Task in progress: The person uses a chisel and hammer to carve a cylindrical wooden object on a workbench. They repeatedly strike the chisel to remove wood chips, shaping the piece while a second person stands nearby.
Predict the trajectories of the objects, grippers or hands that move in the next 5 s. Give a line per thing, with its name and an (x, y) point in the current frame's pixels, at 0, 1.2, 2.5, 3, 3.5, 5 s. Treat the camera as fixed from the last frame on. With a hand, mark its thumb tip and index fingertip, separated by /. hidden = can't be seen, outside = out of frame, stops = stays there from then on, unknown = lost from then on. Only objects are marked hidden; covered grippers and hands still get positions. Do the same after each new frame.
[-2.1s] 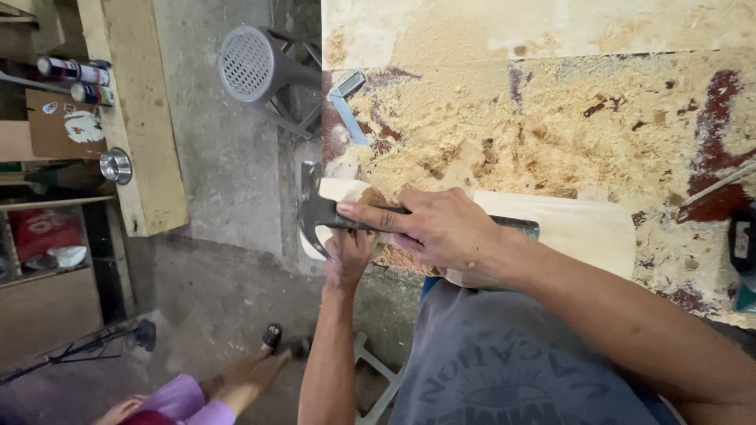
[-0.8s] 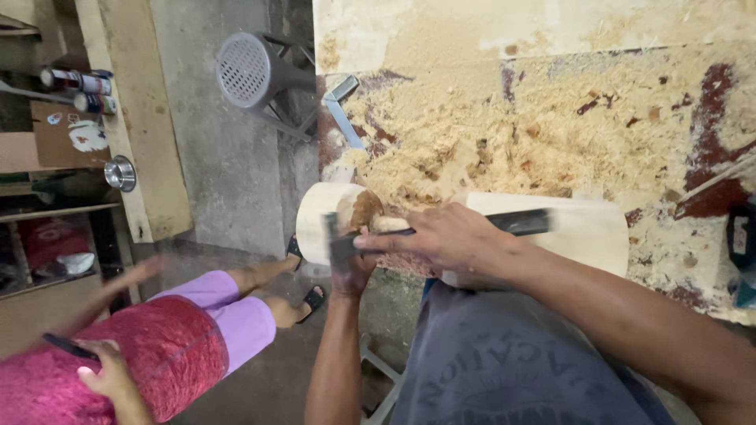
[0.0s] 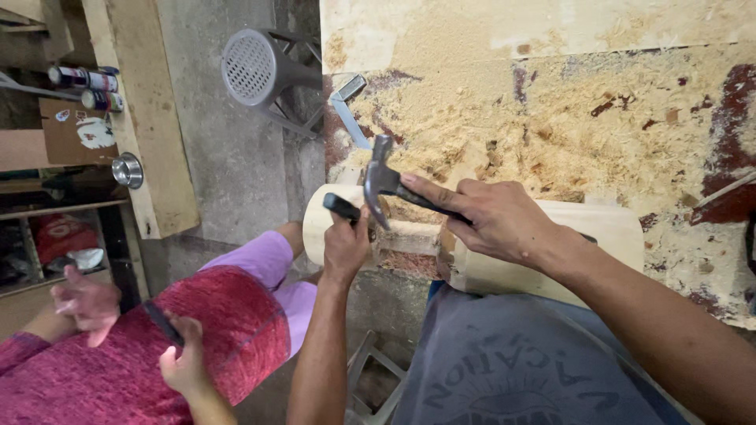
black claw hammer: (455, 209) (679, 284) (695, 304) (607, 272) (632, 273) (381, 204)
dark-handled chisel: (351, 215) (299, 284) (308, 259) (323, 247) (339, 232) (334, 237)
carved wooden cylinder: (478, 244) (478, 244) (484, 240) (470, 237) (480, 240) (472, 262)
left hand: (364, 213)/(351, 209) (303, 263)/(309, 270) (318, 258)/(321, 255) (368, 204)/(367, 188) (360, 239)/(356, 218) (354, 236)/(336, 229)
right hand: (448, 221)/(408, 178) (633, 266)/(668, 271) (652, 250)/(720, 255) (603, 239)/(629, 254) (613, 244)/(639, 250) (341, 223)/(281, 222)

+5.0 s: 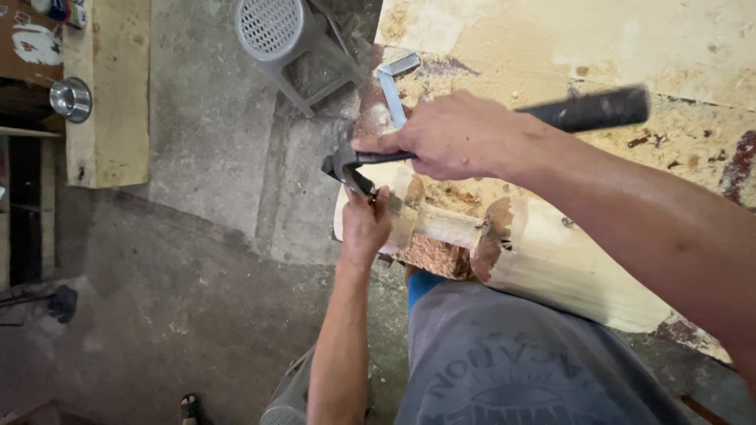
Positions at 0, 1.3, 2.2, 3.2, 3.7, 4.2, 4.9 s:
black claw hammer: (472, 132) (418, 113) (500, 179) (484, 170) (449, 154) (511, 197) (513, 198)
dark-handled chisel: (364, 187) (372, 184) (376, 209) (371, 193) (374, 194) (387, 220) (382, 225)
left hand: (386, 189)/(368, 177) (389, 190)/(369, 177) (396, 211)/(393, 203) (387, 195)/(370, 183) (390, 202)/(379, 185) (399, 207)/(388, 200) (395, 209)/(391, 204)
right hand: (417, 151)/(344, 139) (429, 142)/(352, 115) (453, 198)/(379, 170) (460, 193)/(393, 153) (439, 180)/(382, 142) (491, 226)/(412, 199) (494, 221)/(423, 200)

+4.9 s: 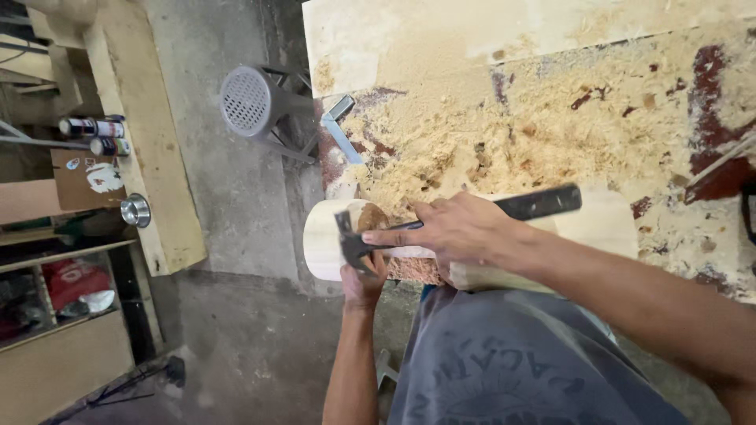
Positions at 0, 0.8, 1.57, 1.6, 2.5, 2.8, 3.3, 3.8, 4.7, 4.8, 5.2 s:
black claw hammer: (449, 222) (453, 210) (347, 194) (349, 195) (302, 214) (334, 232) (388, 233) (414, 239) (442, 215) (433, 217) (375, 206)
dark-handled chisel: (366, 260) (329, 243) (353, 243) (353, 242) (358, 239) (365, 251) hidden hidden (331, 254) (323, 239) (325, 228)
left hand: (376, 243)/(372, 239) (349, 238)/(343, 237) (369, 239)/(345, 235) (369, 239)/(344, 235) (375, 239)/(361, 234) (378, 249)/(374, 245) (373, 249)/(360, 240) (375, 245)/(361, 232) (346, 244)/(340, 245) (337, 231)/(334, 230) (340, 222)/(336, 221)
right hand: (440, 246)/(365, 241) (435, 225)/(385, 205) (326, 220)/(270, 255) (324, 219)/(271, 252) (329, 214)/(250, 220) (358, 235)/(285, 244) (371, 250)/(325, 247) (399, 242)/(335, 252) (424, 225)/(381, 180) (414, 223)/(360, 186) (364, 222)/(283, 204)

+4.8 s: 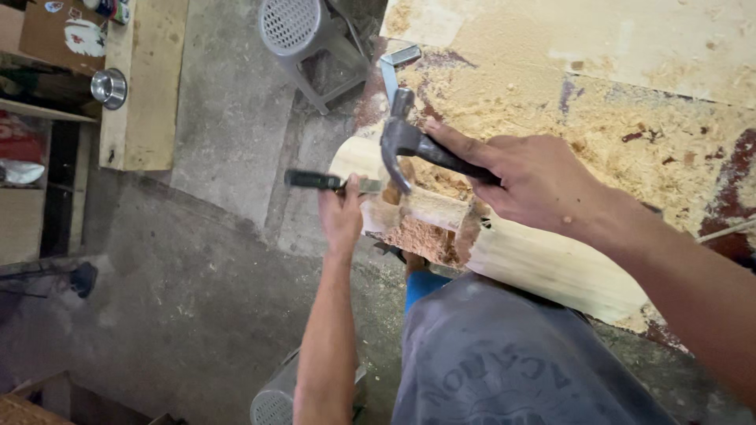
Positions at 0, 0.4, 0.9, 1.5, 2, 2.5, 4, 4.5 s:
black claw hammer: (496, 177) (448, 145) (428, 127) (395, 114) (421, 153) (423, 146) (702, 198) (683, 225)
dark-handled chisel: (334, 183) (341, 172) (358, 177) (359, 178) (359, 183) (351, 182) (293, 226) (312, 233)
left hand: (353, 178)/(348, 177) (359, 169)/(352, 168) (370, 178)/(357, 173) (376, 182)/(361, 178) (373, 187)/(359, 173) (368, 179)/(351, 170) (302, 208)/(308, 215) (319, 216)/(324, 213)
right hand: (469, 180)/(426, 122) (424, 162)/(344, 116) (367, 150)/(298, 145) (364, 127)/(285, 92) (394, 162)/(332, 145) (398, 152)/(329, 131) (670, 197)/(690, 197) (685, 241)/(655, 219)

